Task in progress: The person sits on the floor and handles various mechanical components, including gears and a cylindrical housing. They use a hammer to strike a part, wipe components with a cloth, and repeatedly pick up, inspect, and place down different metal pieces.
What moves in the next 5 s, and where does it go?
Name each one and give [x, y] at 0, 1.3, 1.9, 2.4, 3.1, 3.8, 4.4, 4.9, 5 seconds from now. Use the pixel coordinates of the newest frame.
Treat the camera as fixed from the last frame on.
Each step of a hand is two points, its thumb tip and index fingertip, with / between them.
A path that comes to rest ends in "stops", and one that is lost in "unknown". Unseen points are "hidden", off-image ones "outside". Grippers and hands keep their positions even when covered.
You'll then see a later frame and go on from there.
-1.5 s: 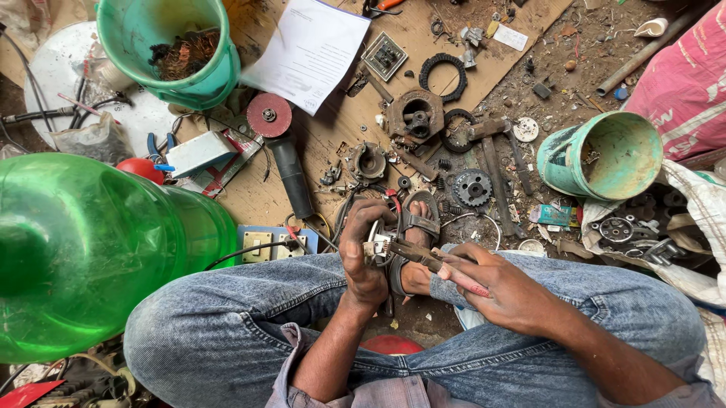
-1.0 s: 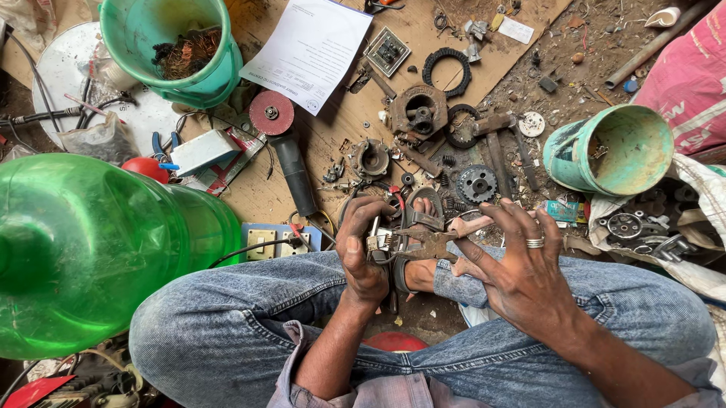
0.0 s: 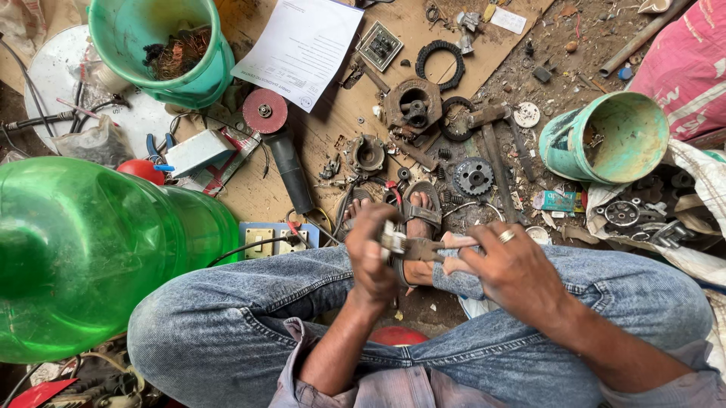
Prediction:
red-handled pliers: [433, 250] [439, 238] [440, 236] [446, 241] [495, 182] [432, 240] [434, 250] [469, 189] [470, 199]
silver metal ring: [388, 241] [381, 226] [383, 230] [384, 222] [367, 226] [361, 229] [357, 230] [335, 219] [326, 214]
left hand: [372, 236]/[401, 216] [365, 221]/[381, 200] [367, 220]/[392, 202] [375, 211]/[384, 201] [334, 195]/[378, 201] [320, 202]/[365, 201] [319, 203]/[361, 204] [301, 200]/[330, 194] [294, 199]/[317, 186]
right hand: [478, 257]/[468, 250] [461, 268]/[475, 252] [471, 263]/[454, 245] [470, 276]/[464, 246] [501, 221]/[498, 200] [470, 262]/[449, 242] [464, 279]/[474, 259] [496, 228]/[485, 207] [504, 237]/[486, 209]

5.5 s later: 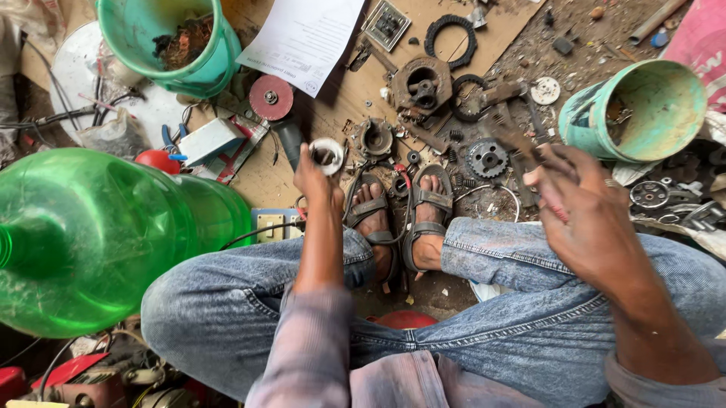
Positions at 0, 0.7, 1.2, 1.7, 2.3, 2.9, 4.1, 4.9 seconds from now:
red-handled pliers: [535, 168] [572, 151] [558, 162] [490, 178] [469, 193] [457, 217] [443, 246] [453, 217]
silver metal ring: [324, 155] [331, 99] stops
small grey metal fitting: [337, 148] [344, 143] [325, 139] [384, 123] [399, 163] [400, 171] [402, 225] hidden
left hand: [306, 148]/[317, 145] [354, 148]/[333, 128] [336, 140]/[323, 131] [353, 102]/[391, 94] [392, 163]/[405, 140] [405, 180]/[403, 152] [399, 190]/[392, 208] [399, 175]/[393, 202]
right hand: [542, 201]/[533, 179] [581, 195]/[582, 163] [569, 200]/[561, 172] [517, 229]/[510, 191] [484, 229]/[471, 196] [474, 252]/[471, 246] [478, 271]/[472, 259] [486, 236]/[493, 209]

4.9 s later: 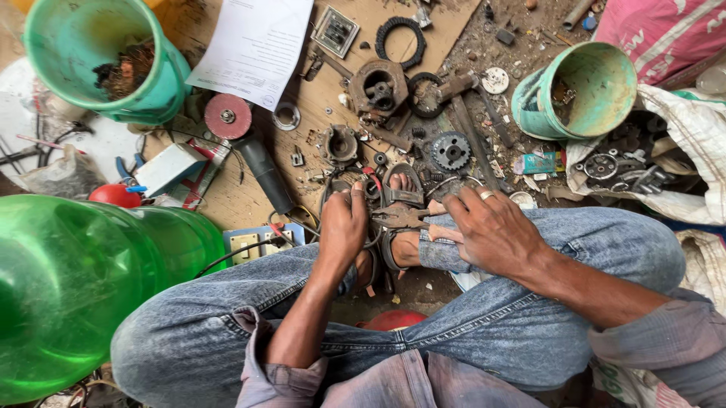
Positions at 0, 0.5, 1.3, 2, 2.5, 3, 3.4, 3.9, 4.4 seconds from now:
red-handled pliers: [417, 219] [414, 224] [418, 231] [417, 219] [426, 240] [433, 209] [421, 205] [423, 204] [416, 204]
small grey metal fitting: hidden hidden [361, 209] hidden hidden [362, 184] [360, 182] [368, 184] [370, 154]
left hand: [358, 184]/[358, 211] [356, 181]/[355, 212] [345, 186]/[350, 215] [353, 180]/[356, 215] [357, 191]/[357, 215] [348, 182]/[367, 168] [338, 176]/[367, 165] [370, 185]/[369, 170] [443, 209]/[425, 182]
right hand: [452, 233]/[455, 205] [454, 241]/[437, 206] [443, 260]/[456, 246] [448, 237]/[453, 199] [458, 269]/[449, 266] [446, 245]/[429, 224] [440, 243]/[433, 223] [449, 235]/[436, 214] [434, 240]/[439, 231]

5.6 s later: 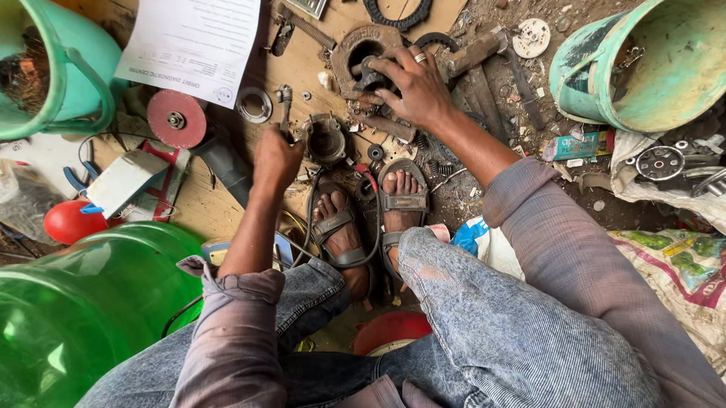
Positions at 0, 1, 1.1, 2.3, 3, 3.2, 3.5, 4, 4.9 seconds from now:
red-handled pliers: [284, 122] [266, 118] [266, 134] stops
dark cylindrical housing: [370, 73] [366, 59] [366, 59] [372, 64] [370, 57] [379, 54] hidden hidden hidden
rusty metal punch: [388, 126] [393, 121] [395, 124] [456, 89] [402, 36] [402, 22] [387, 16] [390, 20] [370, 33]
rusty hammer: [485, 102] [485, 102] [485, 102] [485, 102] [485, 102] [485, 102] [486, 100] [487, 98] [518, 114]
left hand: [303, 142]/[285, 137] [293, 136]/[256, 111] [342, 135]/[331, 109] [370, 94]/[361, 57] [370, 93]/[366, 45] [394, 71]/[382, 5] [393, 37]/[383, 11] [395, 38]/[390, 24] [410, 61]/[402, 47]
right hand: [379, 98]/[377, 66] [400, 138]/[409, 120] [400, 140]/[411, 124] [480, 84]/[474, 72] [393, 35]/[407, 18] [385, 36]/[403, 8] [425, 31]/outside [495, 140]/[507, 116] [509, 159]/[518, 142]

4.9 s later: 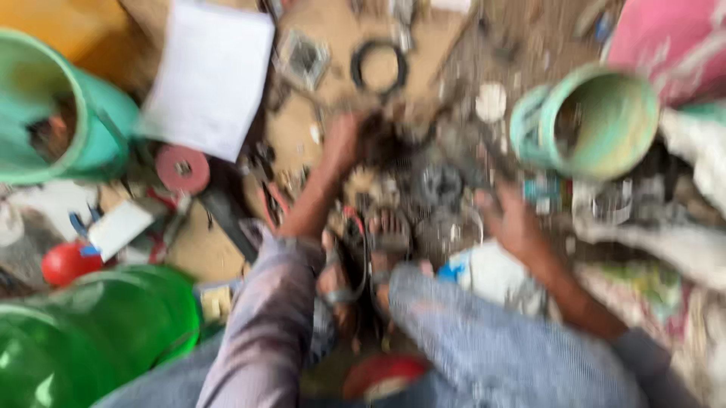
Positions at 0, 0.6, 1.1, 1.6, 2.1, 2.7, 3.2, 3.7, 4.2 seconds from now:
rusty metal punch: [347, 101] [338, 109] [351, 118] [361, 132] hidden hidden [355, 121] [295, 114] [291, 156]
rusty hammer: [482, 153] [497, 140] [491, 160] [470, 176] [421, 172] [412, 157] [659, 209] [471, 188] [482, 161]
left hand: [384, 119]/[376, 108] [353, 120]/[344, 98] [360, 129]/[351, 99] [365, 147]/[365, 120] [365, 140]/[362, 115] [360, 140]/[358, 111] [359, 133]/[355, 105] [320, 98]/[309, 77] [303, 161]/[287, 148]
right hand: [477, 193]/[484, 177] [519, 206]/[523, 214] [511, 219]/[515, 228] [497, 226]/[508, 211] [447, 206]/[452, 199] [441, 194]/[445, 180] [494, 206]/[496, 175] [487, 222]/[491, 215] [499, 195]/[512, 196]

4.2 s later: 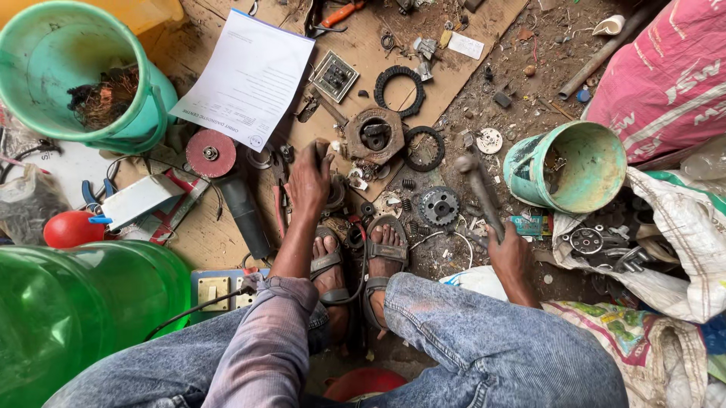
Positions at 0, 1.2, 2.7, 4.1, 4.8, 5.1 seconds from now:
dark cylindrical housing: [375, 135] [434, 139] [381, 131] stops
rusty metal punch: [321, 153] [313, 150] [313, 150] [359, 95] [370, 103] [372, 104]
rusty hammer: [481, 195] hidden [461, 184] [461, 183] [464, 192] [464, 196]
left hand: [330, 160]/[318, 147] [391, 154]/[380, 136] [366, 169]/[355, 156] [373, 111]/[364, 98] [379, 117]/[374, 105] [381, 118]/[374, 109]
right hand: [490, 230]/[500, 234] [441, 158]/[439, 125] [371, 143]/[393, 125] [461, 191]/[475, 180] [467, 213]/[482, 201] [469, 219]/[481, 204]

